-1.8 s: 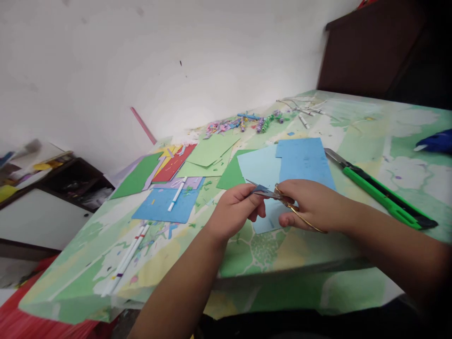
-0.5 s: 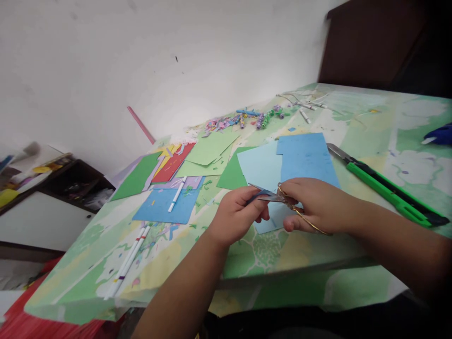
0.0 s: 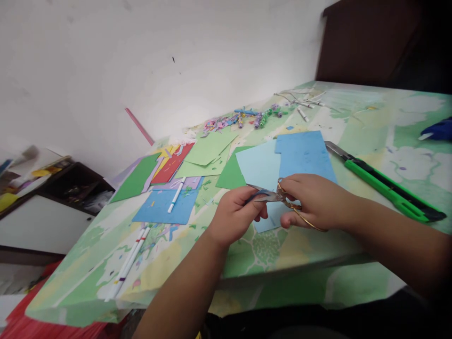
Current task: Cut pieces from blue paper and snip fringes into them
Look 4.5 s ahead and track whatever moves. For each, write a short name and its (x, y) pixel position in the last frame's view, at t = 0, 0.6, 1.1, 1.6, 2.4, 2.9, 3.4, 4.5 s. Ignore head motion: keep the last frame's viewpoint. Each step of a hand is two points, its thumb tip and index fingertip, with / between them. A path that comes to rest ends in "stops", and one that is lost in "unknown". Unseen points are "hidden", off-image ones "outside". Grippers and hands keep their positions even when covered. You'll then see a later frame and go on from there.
small blue paper strip: (260, 193) (260, 193) (256, 191) (256, 183) (257, 189) stops
left hand: (263, 200)/(266, 213) (265, 198)/(269, 208) (264, 193)/(266, 203) (260, 188)/(262, 198) (262, 194)/(265, 206) stops
right hand: (277, 223)/(286, 204) (276, 222)/(287, 202) (275, 218)/(290, 200) (274, 211)/(282, 202) (273, 217)/(290, 205) stops

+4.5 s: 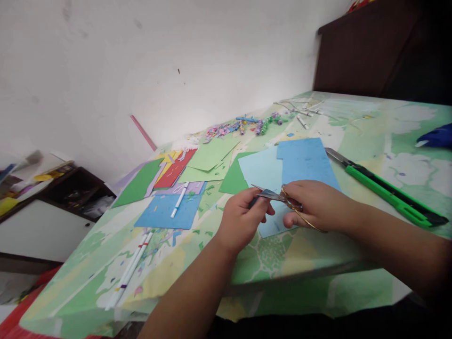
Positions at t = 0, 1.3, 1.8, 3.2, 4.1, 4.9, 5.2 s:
small blue paper strip: (263, 194) (262, 194) (264, 196) (259, 195) (257, 186) (259, 194) (261, 196)
left hand: (266, 198)/(271, 212) (265, 196)/(269, 210) (266, 200)/(271, 214) (266, 198)/(268, 209) (262, 188)/(263, 195) (263, 198)/(267, 205) (264, 200)/(267, 209)

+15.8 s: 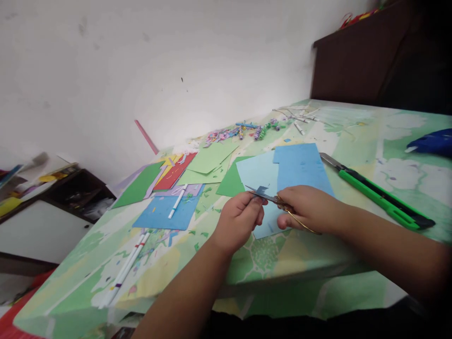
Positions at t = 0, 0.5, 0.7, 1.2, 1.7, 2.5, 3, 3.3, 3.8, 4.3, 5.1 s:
left hand: (260, 197)/(264, 209) (260, 198)/(265, 209) (259, 198)/(264, 210) (255, 197)/(259, 207) (256, 200)/(262, 210) (257, 200)/(262, 210) (256, 199)/(260, 212) (255, 196)/(257, 216) (257, 199)/(260, 214) (257, 200)/(261, 216) (258, 201)/(262, 210)

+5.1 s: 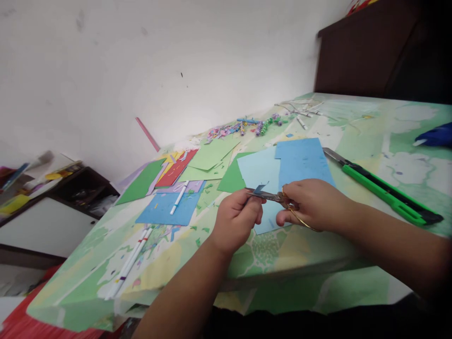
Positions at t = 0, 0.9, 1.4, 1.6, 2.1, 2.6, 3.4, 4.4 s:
gold-handled scissors: (282, 198) (281, 191) (281, 196) (281, 197) (282, 196) (281, 194) (281, 193) (281, 187)
small blue paper strip: (258, 189) (249, 180) (248, 180) (256, 183) (257, 182) (257, 183) (258, 184) (237, 181)
left hand: (258, 196)/(263, 206) (251, 186)/(254, 194) (252, 185)/(250, 195) (260, 189)/(259, 200) (259, 189)/(263, 198) (259, 190)/(261, 203) (259, 193)/(260, 204) (245, 185)/(240, 188)
right hand: (271, 221)/(288, 207) (272, 210)/(291, 203) (272, 210)/(291, 207) (270, 212)/(290, 208) (270, 212)/(290, 207) (268, 215)/(293, 207) (271, 212)/(296, 206) (272, 200)/(289, 201)

